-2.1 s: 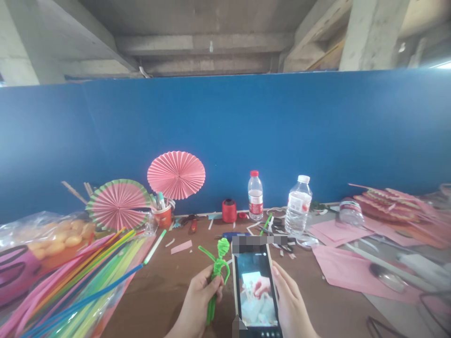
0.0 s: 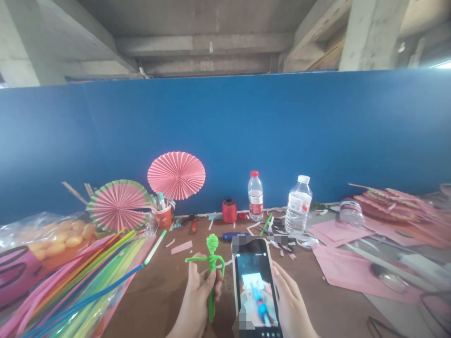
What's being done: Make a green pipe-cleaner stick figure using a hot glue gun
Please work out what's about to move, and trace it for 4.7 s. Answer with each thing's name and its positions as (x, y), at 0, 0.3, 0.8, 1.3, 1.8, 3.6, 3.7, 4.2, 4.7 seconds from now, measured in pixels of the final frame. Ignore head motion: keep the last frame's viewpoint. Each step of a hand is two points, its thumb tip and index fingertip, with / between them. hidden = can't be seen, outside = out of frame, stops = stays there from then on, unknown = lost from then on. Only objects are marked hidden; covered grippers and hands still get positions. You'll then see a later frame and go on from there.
green pipe-cleaner stick figure: (212, 270) (211, 269) (208, 267) (208, 268) (208, 268) (198, 265) (199, 265) (205, 267) (203, 258)
smartphone: (256, 291) (256, 291) (255, 292) (256, 291) (256, 292) (278, 271) (279, 270) (285, 267) (291, 257)
left hand: (215, 269)/(207, 263) (214, 266)/(206, 261) (210, 264)/(202, 259) (210, 265)/(202, 259) (210, 265)/(202, 259) (201, 260)/(195, 257) (202, 260)/(197, 258) (203, 263)/(207, 260) (203, 262)/(202, 249)
right hand: (272, 267)/(261, 260) (273, 268)/(265, 259) (272, 267)/(262, 259) (273, 269)/(264, 263) (271, 268)/(261, 260) (282, 247)/(281, 255) (282, 246)/(280, 254) (283, 238)/(284, 253) (244, 247)/(251, 254)

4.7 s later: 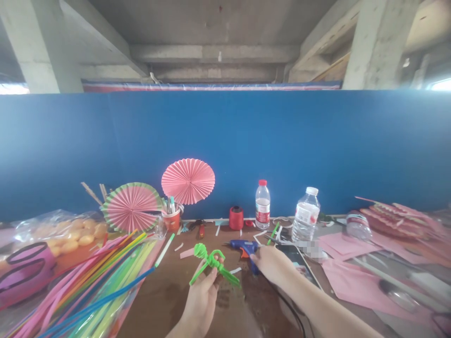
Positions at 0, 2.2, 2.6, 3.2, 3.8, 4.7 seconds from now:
green pipe-cleaner stick figure: (215, 263) hidden (199, 254) (202, 255) stops
blue hot glue gun: (247, 251) (252, 258) (247, 265) (240, 271) (239, 273) (238, 275)
right hand: (253, 255)/(259, 262) (240, 274)/(239, 273) (237, 281)/(239, 283) (233, 284)/(235, 285) (235, 283)/(237, 289) (234, 286)/(234, 286)

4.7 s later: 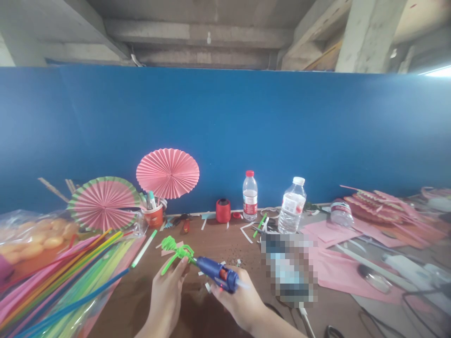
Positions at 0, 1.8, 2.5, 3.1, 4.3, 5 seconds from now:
green pipe-cleaner stick figure: (183, 253) hidden (205, 268) (207, 269) stops
blue hot glue gun: (218, 274) (216, 265) (216, 254) stops
right hand: (214, 285)/(215, 284) (230, 268)/(225, 270) (221, 284)/(212, 275) (221, 284)/(212, 278) (216, 276)/(218, 273) (216, 279)/(218, 274)

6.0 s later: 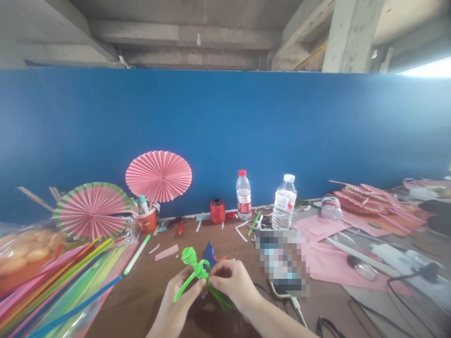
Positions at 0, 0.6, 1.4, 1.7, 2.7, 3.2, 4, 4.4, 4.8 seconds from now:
left hand: (206, 278)/(208, 267) (207, 278)/(211, 271) (208, 278)/(210, 278) (208, 279)/(209, 280) (206, 277)/(208, 266) stops
right hand: (210, 281)/(210, 280) (207, 285)/(212, 283) (210, 287)/(211, 285) (211, 287)/(211, 285) (212, 282)/(209, 283) (210, 283)/(211, 283) (217, 265)/(209, 278) (207, 289)/(207, 288) (210, 284)/(206, 284)

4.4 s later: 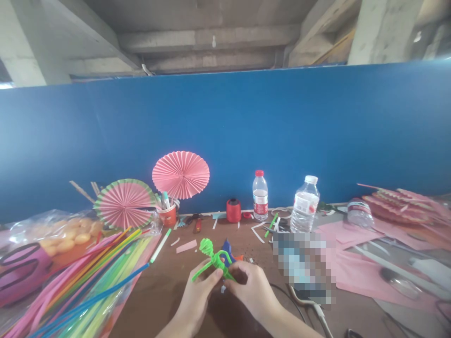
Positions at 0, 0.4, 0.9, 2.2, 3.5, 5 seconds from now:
left hand: (222, 270)/(224, 262) (224, 272)/(225, 261) (219, 267)/(224, 259) (220, 266)/(224, 256) (224, 270)/(225, 264) (230, 275)/(227, 273)
right hand: (227, 282)/(226, 281) (230, 278)/(226, 277) (231, 274)/(228, 276) (231, 281)/(230, 283) (235, 275)/(228, 277) (241, 268)/(235, 270)

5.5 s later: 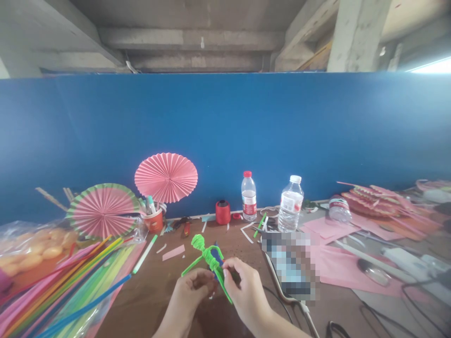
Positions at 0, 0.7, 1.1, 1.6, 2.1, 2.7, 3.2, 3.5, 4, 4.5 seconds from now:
green pipe-cleaner stick figure: (214, 266) (216, 264) (207, 270) (207, 271) (204, 272) (205, 278) (203, 277) (201, 274) (205, 271) (208, 273)
left hand: (217, 282)/(214, 280) (218, 282)/(215, 276) (208, 272)/(214, 266) (211, 276)/(215, 264) (210, 275)/(212, 268) (210, 281)/(212, 273) (207, 281)/(207, 271) (205, 275)/(204, 269) (207, 274)/(208, 264) (216, 283)/(217, 266)
right hand: (229, 272)/(223, 275) (230, 270)/(224, 272) (222, 281)/(215, 282) (222, 276)/(217, 283) (222, 278)/(217, 284) (221, 272)/(221, 273) (222, 283)/(215, 282) (225, 287)/(212, 276) (219, 284)/(215, 284) (225, 284)/(223, 286)

